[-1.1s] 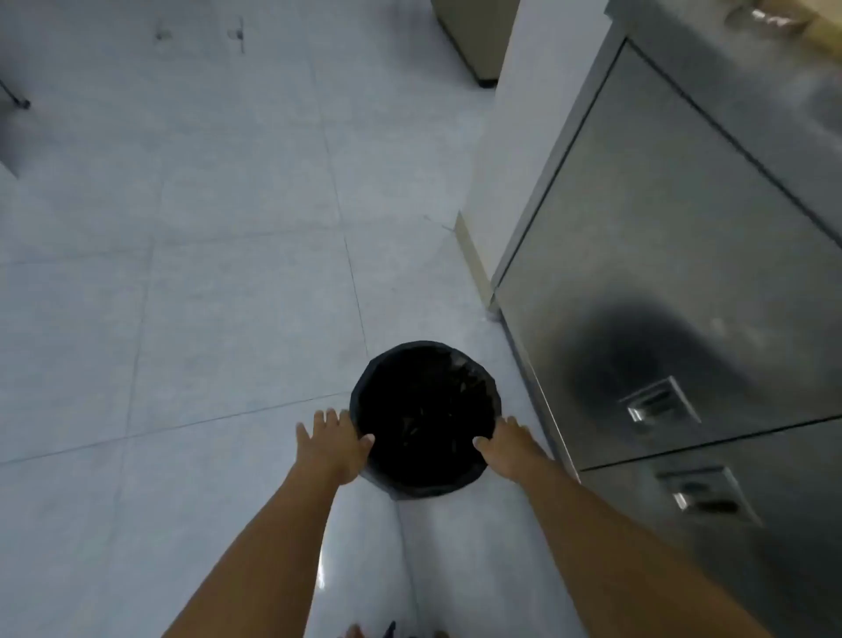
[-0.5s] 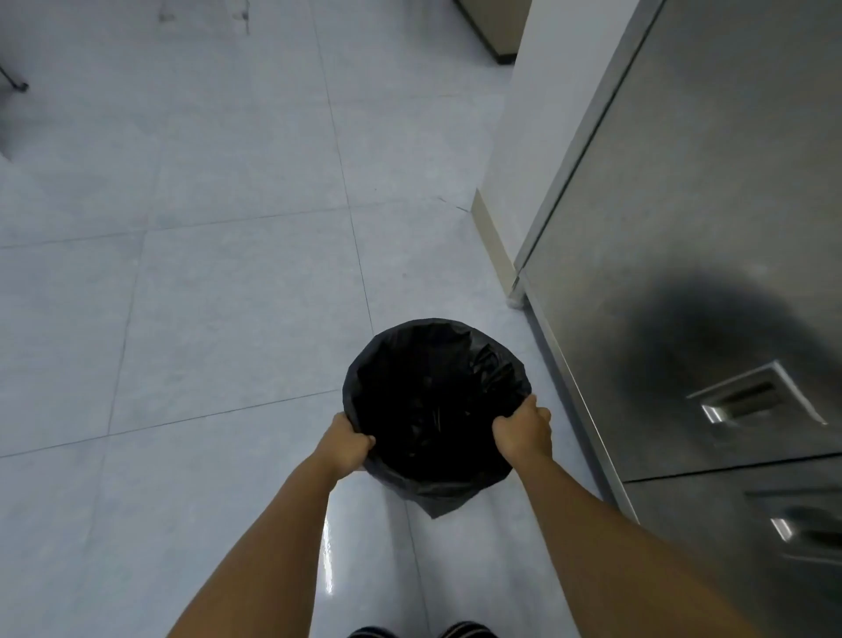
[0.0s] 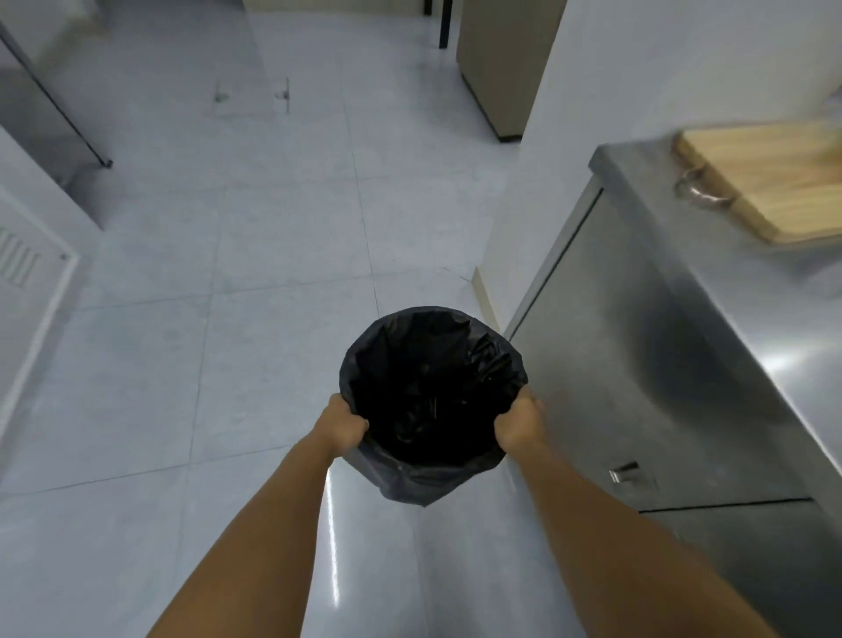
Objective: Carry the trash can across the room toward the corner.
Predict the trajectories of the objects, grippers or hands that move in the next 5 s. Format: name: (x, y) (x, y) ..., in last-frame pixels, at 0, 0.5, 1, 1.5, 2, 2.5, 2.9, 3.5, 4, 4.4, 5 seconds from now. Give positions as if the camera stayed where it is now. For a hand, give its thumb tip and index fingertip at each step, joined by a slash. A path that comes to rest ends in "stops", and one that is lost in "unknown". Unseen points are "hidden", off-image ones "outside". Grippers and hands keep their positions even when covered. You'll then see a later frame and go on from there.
black trash can with bag liner: (430, 399) (427, 292) (430, 183) (393, 74) (380, 10) outside outside outside outside outside outside
left hand: (361, 425)/(354, 405) (354, 322)/(345, 311) (372, 206)/(369, 209) (347, 90)/(346, 100) (342, 20)/(339, 32) outside outside outside outside outside outside
right hand: (511, 417)/(528, 387) (514, 291)/(529, 261) (504, 164)/(511, 152) (451, 64)/(457, 61) outside outside outside outside outside outside outside

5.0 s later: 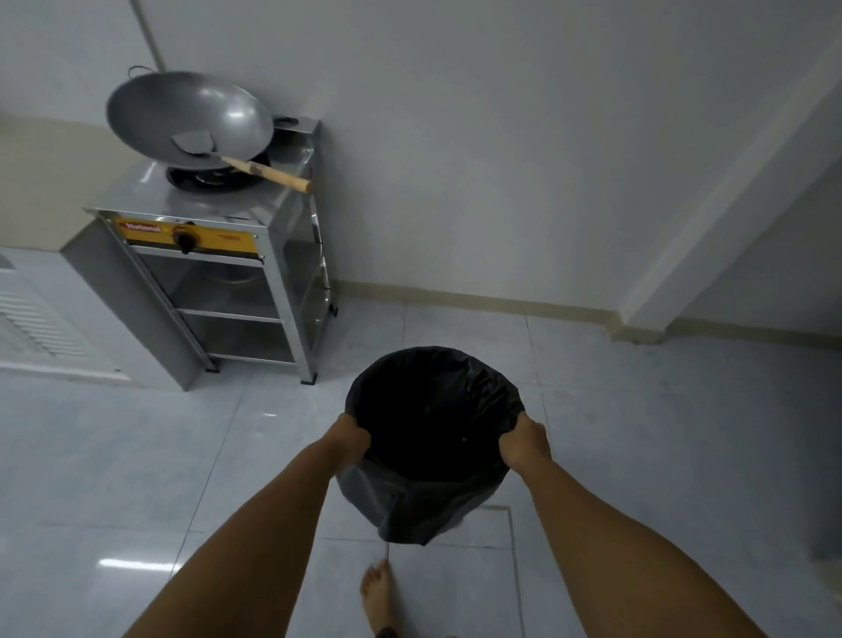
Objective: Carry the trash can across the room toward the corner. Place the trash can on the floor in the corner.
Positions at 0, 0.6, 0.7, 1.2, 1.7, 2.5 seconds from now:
black trash can with bag liner: (430, 439) (409, 310) (405, 300) (389, 311) (386, 326) (388, 301)
left hand: (366, 441)/(365, 430) (364, 314)/(356, 310) (362, 308)/(355, 306) (357, 321)/(358, 318) (358, 339)/(347, 331) (368, 304)/(352, 297)
right hand: (510, 437)/(511, 421) (461, 312)/(463, 306) (453, 304)/(456, 299) (425, 317)/(429, 309) (415, 327)/(426, 322) (409, 299)/(427, 296)

